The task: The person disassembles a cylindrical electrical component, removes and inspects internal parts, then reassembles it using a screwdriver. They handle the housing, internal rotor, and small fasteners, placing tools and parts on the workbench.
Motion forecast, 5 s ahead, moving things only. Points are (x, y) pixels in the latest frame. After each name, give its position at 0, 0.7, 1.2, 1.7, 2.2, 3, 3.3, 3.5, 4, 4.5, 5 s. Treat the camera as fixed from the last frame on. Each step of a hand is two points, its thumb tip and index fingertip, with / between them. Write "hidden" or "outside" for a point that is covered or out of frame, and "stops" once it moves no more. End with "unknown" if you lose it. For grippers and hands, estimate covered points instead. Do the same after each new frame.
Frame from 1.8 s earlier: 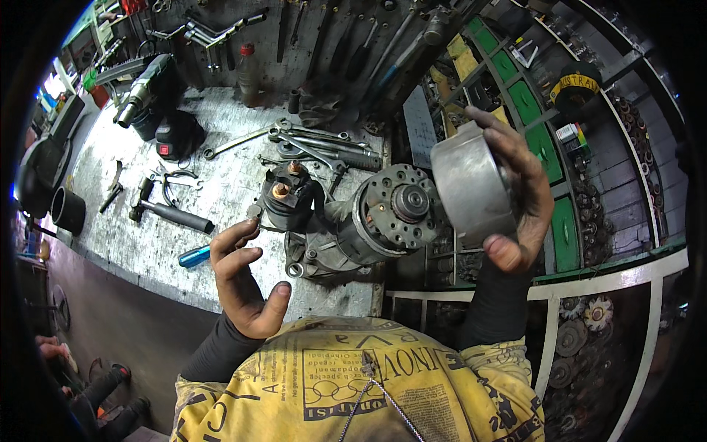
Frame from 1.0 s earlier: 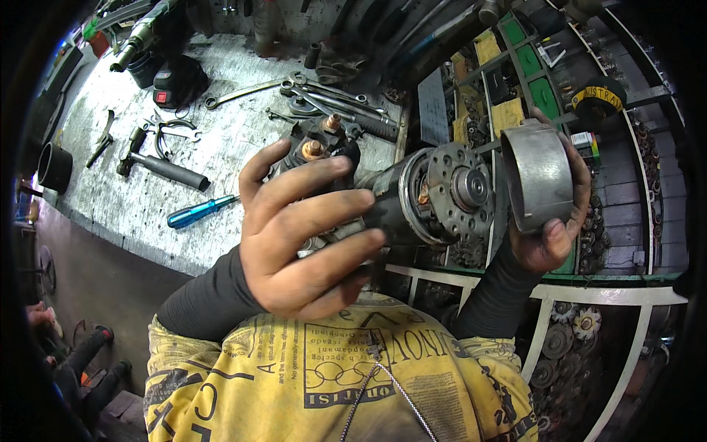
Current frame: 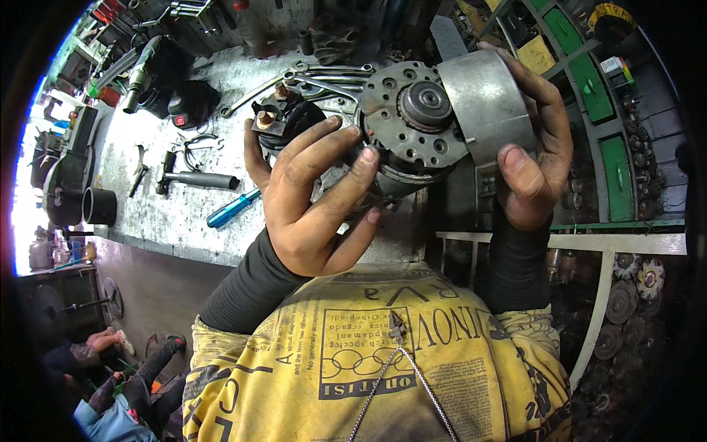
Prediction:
starter motor with solenoid: (381, 149) (374, 147) (377, 151) (377, 152) (374, 142) (368, 144) (367, 142) (366, 145) (365, 142) (367, 157) (392, 147)
gray metal end cap: (488, 107) (491, 104) (481, 89) (487, 65) (496, 59) (491, 57) (493, 57) (494, 58) (482, 65) (512, 64) (487, 102)
left hand: (362, 210)/(373, 158) (392, 258)/(353, 217) (413, 250)/(391, 196) (419, 252)/(407, 187) (423, 256)/(412, 201) (420, 256)/(419, 208) (419, 254)/(416, 211) (419, 253)/(415, 214) (394, 247)/(405, 203) (351, 243)/(345, 211) (333, 170)/(351, 104)
right hand: (503, 154)/(504, 53) (534, 123)/(491, 55) (515, 112)/(478, 56) (519, 90)/(498, 65) (531, 87)/(487, 51) (519, 98)/(491, 32) (522, 100)/(493, 33) (525, 103)/(495, 33) (517, 105)/(481, 19) (568, 90)/(516, 13) (527, 101)/(487, 72)

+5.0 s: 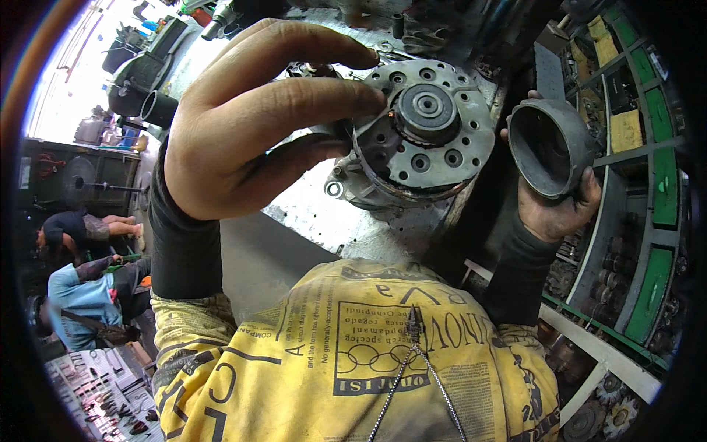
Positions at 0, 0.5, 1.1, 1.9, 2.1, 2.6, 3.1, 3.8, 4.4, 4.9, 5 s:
starter motor with solenoid: (403, 149) (406, 148) (407, 149) (444, 112) (445, 110) (455, 132) (410, 162) (374, 161) (389, 157) stops
gray metal end cap: (550, 148) (538, 155) (502, 154) (481, 141) (480, 138) (500, 161) (509, 231) (391, 237) stops
blue-handled flat screwdriver: hidden hidden (432, 153) (432, 153) (432, 153) (432, 153) (432, 153) hidden hidden hidden (492, 207)
left hand: (326, 151)/(354, 91) (341, 131)/(371, 99) (335, 149)/(335, 132) (399, 141)/(462, 97) (401, 154)/(493, 111) (379, 132)/(451, 95) (349, 111)/(492, 103) (326, 124)/outside (366, 133)/(330, 16) (378, 125)/(328, 18) (378, 119)/(330, 18)
right hand: (592, 164)/(563, 116) (577, 173)/(552, 121) (525, 173)/(497, 128) (499, 159)/(468, 125) (500, 154)/(466, 124) (519, 178)/(489, 140) (535, 258)/(524, 193) (383, 252)/(388, 220) (444, 198)/(455, 179) (474, 181)/(479, 176) (509, 209)/(509, 206)

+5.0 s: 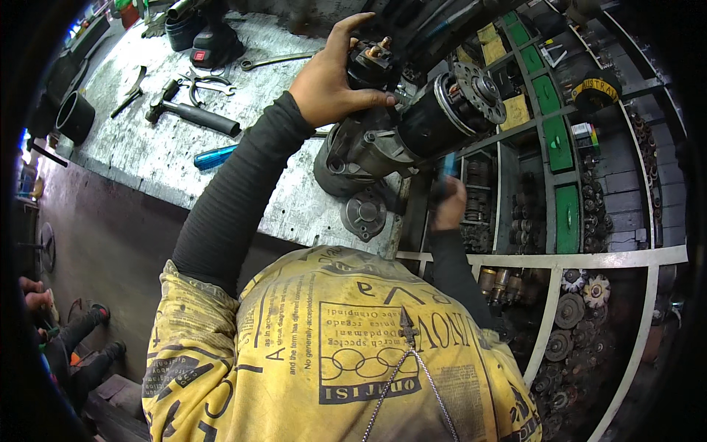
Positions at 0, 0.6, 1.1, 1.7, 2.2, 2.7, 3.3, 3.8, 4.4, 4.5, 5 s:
starter motor with solenoid: (403, 130) (400, 131) (404, 126) (403, 127) (405, 127) (403, 125) (381, 121) (392, 120) (407, 126) (406, 126) (398, 133)
gray metal end cap: (365, 213) (365, 213) (365, 213) (365, 213) (365, 213) (365, 213) (365, 213) (361, 213) (453, 218) (526, 193) (473, 90)
blue-handled flat screwdriver: (447, 171) (479, 202) (459, 231) (489, 160) (498, 151) (508, 147) (393, 141) hidden hidden hidden hidden
left hand: (386, 102)/(368, 16) (387, 97)/(368, 18) (385, 98)/(365, 18) (384, 99)/(365, 18) (377, 99)/(362, 20) (371, 102)/(348, 21) (363, 88)/(332, 18) (356, 75)/(340, 21) (368, 83)/(359, 27) (368, 83)/(360, 25) (371, 88)/(361, 26)
right hand: (448, 176)/(444, 176) (481, 247)/(512, 217) (487, 242)/(513, 213) (498, 220)/(522, 192) (500, 221)/(523, 190) (506, 218)/(520, 186) (374, 157)/(385, 149) (347, 228)/(374, 179) (461, 245)/(450, 186) (546, 226)/(537, 158) (458, 108)/(476, 51)

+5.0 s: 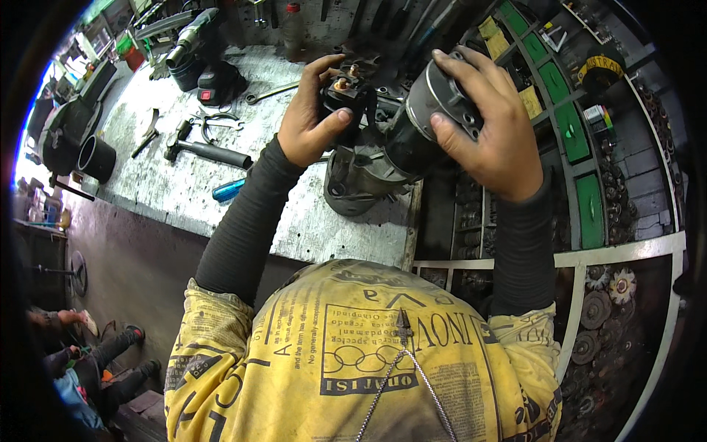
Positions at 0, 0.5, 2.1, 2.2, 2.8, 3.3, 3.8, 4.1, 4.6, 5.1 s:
gray metal end cap: (444, 99) (445, 100) (441, 112) (436, 118) (442, 122) (439, 123) (459, 99) (495, 61) (511, 71) (523, 86)
left hand: (352, 115)/(336, 54) (357, 116)/(339, 53) (358, 125)/(335, 57) (358, 124)/(335, 57) (354, 119)/(333, 51) (352, 118)/(328, 52) (350, 120)/(327, 54) (350, 123)/(324, 56) (348, 128)/(316, 60) (340, 131)/(307, 64)
right hand: (434, 121)/(443, 57) (448, 115)/(447, 52) (445, 52)/(408, 31) (427, 81)/(399, 44) (393, 89)/(388, 71) (406, 99)/(376, 84) (458, 153)/(425, 49) (520, 105)/(484, 0) (559, 83)/(509, 25) (575, 70)/(509, 38)

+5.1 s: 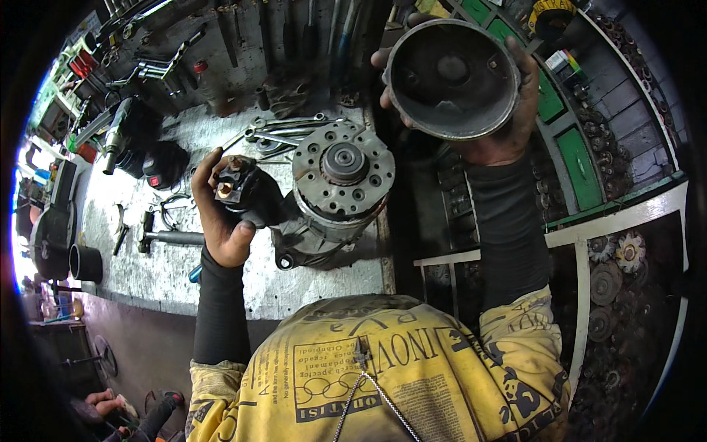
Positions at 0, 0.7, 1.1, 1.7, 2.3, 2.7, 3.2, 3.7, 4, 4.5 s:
starter motor with solenoid: (315, 204) (318, 206) (319, 205) (319, 211) (303, 220) (300, 220) (299, 220) (301, 218) (297, 217) (305, 223)
gray metal end cap: (453, 80) (456, 71) (456, 87) (401, 98) (338, 174) (340, 177) (338, 174) (337, 175) (337, 175) (342, 174)
left hand: (250, 225)/(208, 149) (252, 225)/(210, 150) (252, 223)/(211, 148) (257, 224)/(210, 144) (259, 225)/(214, 143) (260, 223)/(216, 142) (259, 224)/(215, 142) (261, 225)/(207, 145) (262, 223)/(208, 147) (270, 215)/(217, 142)
right hand: (516, 36)/(413, 24) (548, 62)/(393, 25) (539, 55)/(473, 30) (428, 123)/(375, 24) (330, 225)/(308, 122) (338, 238)/(306, 125) (341, 230)/(309, 126) (341, 237)/(301, 128) (344, 228)/(301, 126) (344, 227)/(311, 121)

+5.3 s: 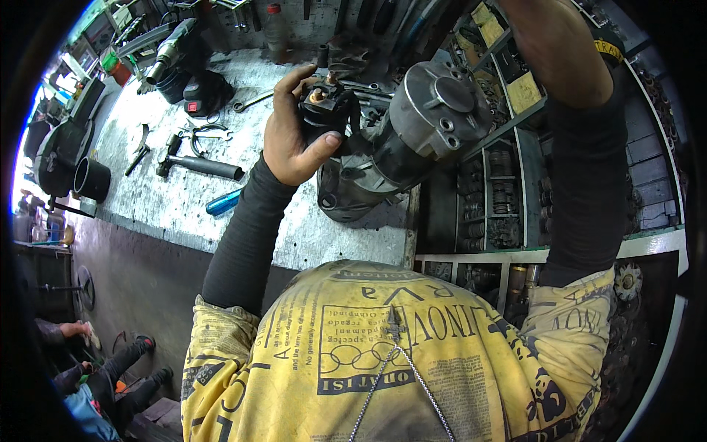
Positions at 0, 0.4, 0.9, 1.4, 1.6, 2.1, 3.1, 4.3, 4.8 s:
starter motor with solenoid: (376, 157) (370, 153) (373, 112) (372, 105) (372, 107) (366, 126) (373, 120) (380, 152) (381, 145)
gray metal end cap: (440, 108) (440, 108) (442, 120) (438, 121) (437, 123) (443, 119) (444, 118) (472, 123) (464, 116)
left hand: (342, 137)/(303, 63) (334, 144)/(296, 72) (331, 167)/(277, 86) (330, 190)/(280, 82) (328, 190)/(278, 82) (345, 188)/(297, 84) (345, 194)/(313, 88) (397, 204)/(317, 133) (402, 200)/(320, 134)
right hand: (383, 23)/(333, 6) (563, 46)/outside (414, 212)/(467, 65) (403, 168)/(449, 68) (400, 160)/(443, 69) (419, 188)/(458, 67) (442, 141)/(469, 101) (459, 208)/(433, 91) (474, 201)/(422, 88)

